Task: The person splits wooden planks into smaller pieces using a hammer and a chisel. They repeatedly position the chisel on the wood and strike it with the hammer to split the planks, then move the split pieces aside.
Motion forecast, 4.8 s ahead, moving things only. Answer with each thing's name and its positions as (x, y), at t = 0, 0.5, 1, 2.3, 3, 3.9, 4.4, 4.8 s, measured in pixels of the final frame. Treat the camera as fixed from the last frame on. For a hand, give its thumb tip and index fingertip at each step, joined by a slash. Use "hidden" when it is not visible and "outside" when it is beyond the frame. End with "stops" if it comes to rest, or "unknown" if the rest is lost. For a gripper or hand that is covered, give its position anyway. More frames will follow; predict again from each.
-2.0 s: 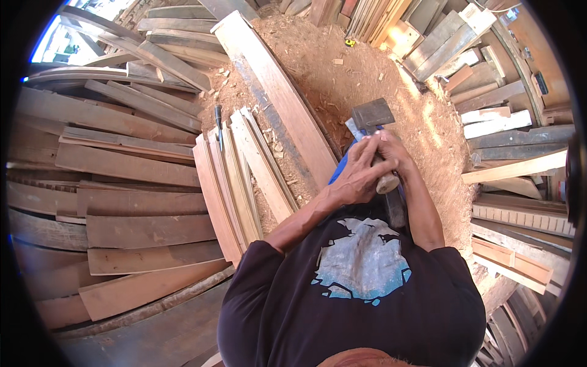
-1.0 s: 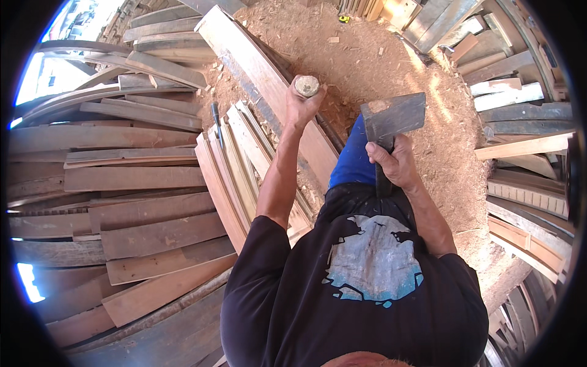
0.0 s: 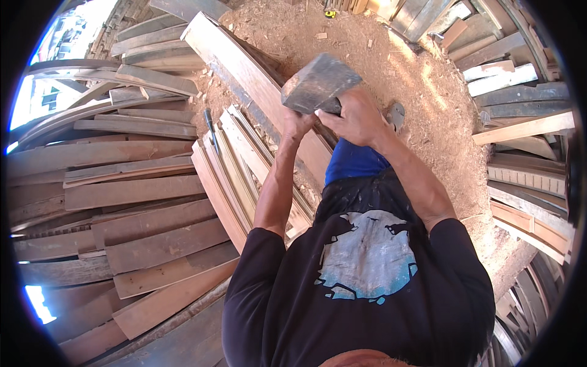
dark hatchet used as a hammer: (323, 87) (372, 115) (374, 114) (386, 64) (399, 64) (356, 73) (394, 59) (365, 68)
wooden-handled chisel: (299, 108) (299, 87) (300, 86) (304, 86) (314, 93) (296, 89) (310, 89) (321, 93)
left hand: (320, 101)/(310, 89) (319, 88)/(309, 85) (320, 87)/(309, 84) (323, 86)/(314, 83) (331, 96)/(322, 92) (314, 85)/(305, 85) (328, 90)/(320, 87) (337, 96)/(331, 86)
right hand: (324, 114)/(323, 96) (342, 127)/(341, 121) (344, 125)/(346, 121) (362, 85)/(363, 76) (372, 79)/(372, 72) (350, 98)/(353, 90) (373, 80)/(374, 72) (354, 91)/(357, 86)

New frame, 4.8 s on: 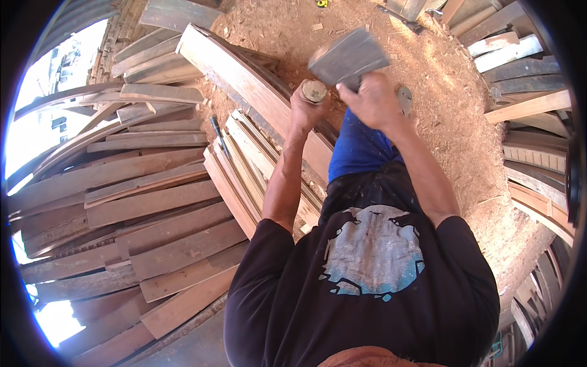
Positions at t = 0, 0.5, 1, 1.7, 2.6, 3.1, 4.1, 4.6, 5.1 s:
dark hatchet used as a hammer: (349, 62) (354, 55) (367, 51) (317, 83) (367, 55) (330, 84) (371, 114) (386, 130) (386, 125)
wooden-handled chisel: (314, 92) (298, 89) (293, 83) (304, 104) (300, 92) (311, 106) (287, 132) (295, 155) (296, 160)
left hand: (330, 93)/(323, 84) (317, 87)/(308, 85) (311, 82)/(302, 80) (322, 99)/(315, 88) (318, 92)/(308, 90) (331, 104)/(325, 92) (307, 127)/(308, 118) (315, 143)/(306, 116) (320, 149)/(304, 122)
right hand: (340, 89)/(345, 83) (343, 82)/(346, 72) (349, 76)/(350, 66) (325, 104)/(333, 96) (348, 83)/(349, 70) (338, 106)/(344, 94) (342, 125)/(350, 127) (357, 142)/(361, 135) (355, 135)/(359, 128)

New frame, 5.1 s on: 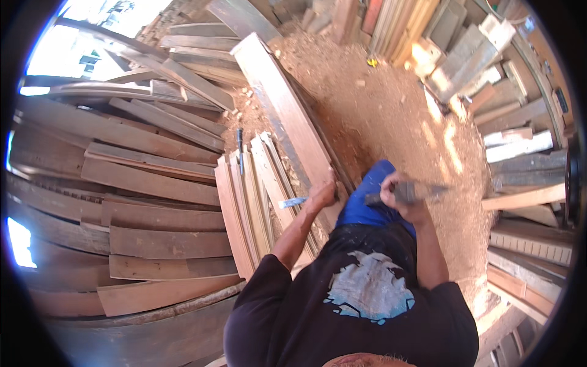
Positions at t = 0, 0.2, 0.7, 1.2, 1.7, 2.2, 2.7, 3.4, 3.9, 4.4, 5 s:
dark hatchet used as a hammer: (409, 193) (433, 149) (456, 210) (455, 199) (436, 174) (386, 234) (397, 279) (457, 239) (462, 292) (475, 313) (470, 331)
wooden-handled chisel: (309, 198) (303, 202) (305, 210) (311, 209) (337, 200) (405, 250) (425, 274) (472, 242) (477, 292) (476, 325) (464, 340)
long reddish wooden plank: (305, 142) (305, 142) (305, 142) (305, 142) (305, 142) (305, 142) (373, 277) (381, 291) (386, 315) (382, 318) (373, 314)
left hand: (333, 196)/(328, 167) (331, 201)/(326, 178) (326, 201)/(319, 174) (331, 187)/(323, 177) (359, 179)/(357, 169) (428, 250)/(429, 239) (392, 318)/(365, 329) (406, 326)/(378, 334) (399, 344)/(378, 347) (393, 347)/(377, 347) (381, 338)/(367, 336)
right hand: (382, 194)/(387, 189) (413, 153)/(414, 152) (447, 217)/(449, 222) (452, 211)/(456, 212) (438, 181)/(435, 180) (406, 230)/(398, 229) (410, 282)/(407, 278) (461, 246)/(461, 243) (465, 301)/(465, 295) (472, 321)/(474, 316) (465, 333)/(465, 332)

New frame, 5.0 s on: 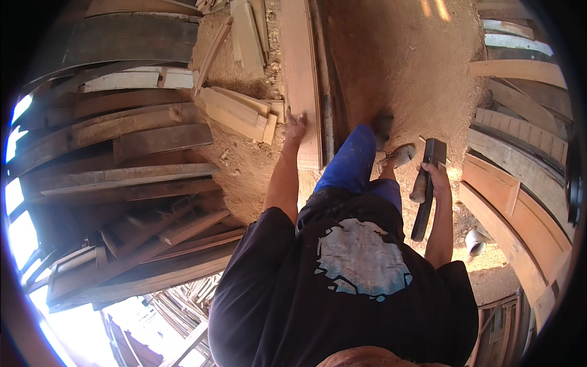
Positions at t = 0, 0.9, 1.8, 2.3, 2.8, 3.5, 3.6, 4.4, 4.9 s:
dark hatchet used as a hammer: (432, 165) (374, 158) (381, 191) (383, 191) (383, 187) (388, 184) (386, 185) (338, 131) (370, 197)
wooden-handled chisel: (420, 183) (354, 188) (316, 107) (311, 123) (314, 111) (316, 110) (319, 113) (325, 127) (320, 116)
long reddish wooden plank: (300, 64) (284, 78) stops
left hand: (301, 114)/(287, 109) (349, 196)/(357, 190) (331, 114)/(328, 106) (333, 130)/(325, 116) (330, 119)/(323, 111) (334, 114)/(324, 106) (337, 119)/(327, 111) (342, 135)/(339, 121) (336, 124)/(328, 119)
right hand: (424, 163)/(423, 163) (358, 165)/(359, 157) (349, 181)/(359, 174) (351, 181)/(362, 173) (351, 179)/(360, 171) (355, 175)/(365, 168) (354, 177)/(362, 171) (337, 163)/(345, 150) (331, 205)/(346, 192)

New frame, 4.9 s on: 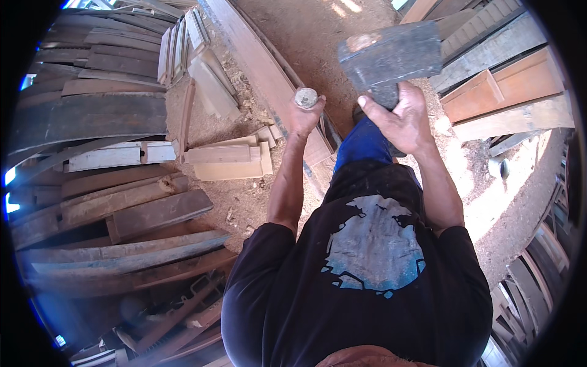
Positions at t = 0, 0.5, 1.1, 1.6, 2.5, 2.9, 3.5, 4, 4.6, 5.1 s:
dark hatchet used as a hammer: (389, 61) (340, 94) (344, 95) (430, 93) (344, 109) (329, 114) (366, 118) (386, 125) (388, 122) (385, 82)
wooden-handled chisel: (306, 99) (321, 113) (324, 119) (317, 98) (313, 132) (313, 135) (312, 100) (309, 89) (309, 91) (314, 99)
left hand: (324, 98)/(315, 98) (341, 108)/(337, 99) (339, 116)/(336, 105) (334, 97)/(325, 97) (329, 128)/(319, 110) (330, 131)/(319, 114) (329, 97)/(319, 97) (328, 89)/(316, 87) (327, 90)/(316, 89) (329, 98)/(320, 94)
right hand: (366, 100)/(370, 82) (349, 109)/(351, 101) (358, 125)/(360, 112) (387, 121)/(389, 103) (336, 127)/(337, 107) (333, 133)/(333, 116) (346, 144)/(346, 124) (357, 144)/(360, 127) (358, 141)/(362, 127) (348, 103)/(352, 98)

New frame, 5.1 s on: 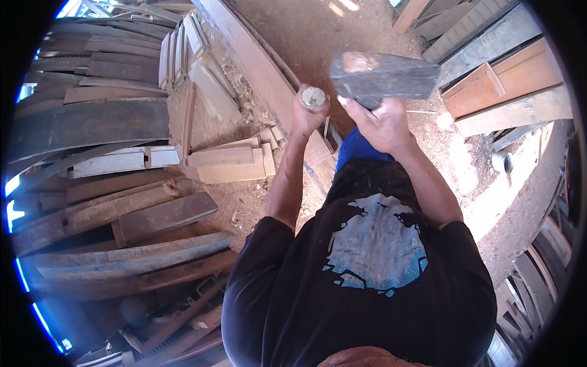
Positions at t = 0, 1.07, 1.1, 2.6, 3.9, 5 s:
dark hatchet used as a hammer: (382, 80) (413, 78) (417, 79) (405, 65) (459, 76) (317, 120)
wooden-handled chisel: (314, 98) (312, 97) (313, 97) (313, 101) (306, 111) (310, 133)
left hand: (329, 97)/(319, 93) (330, 96)/(320, 95) (331, 96)/(320, 95) (331, 99)/(322, 99) (323, 107)/(313, 108) (326, 126)/(319, 116)
right hand: (346, 102)/(351, 96) (378, 105)/(383, 95) (381, 104)/(385, 93) (377, 92)/(379, 80) (387, 89)/(400, 78) (337, 125)/(336, 113)

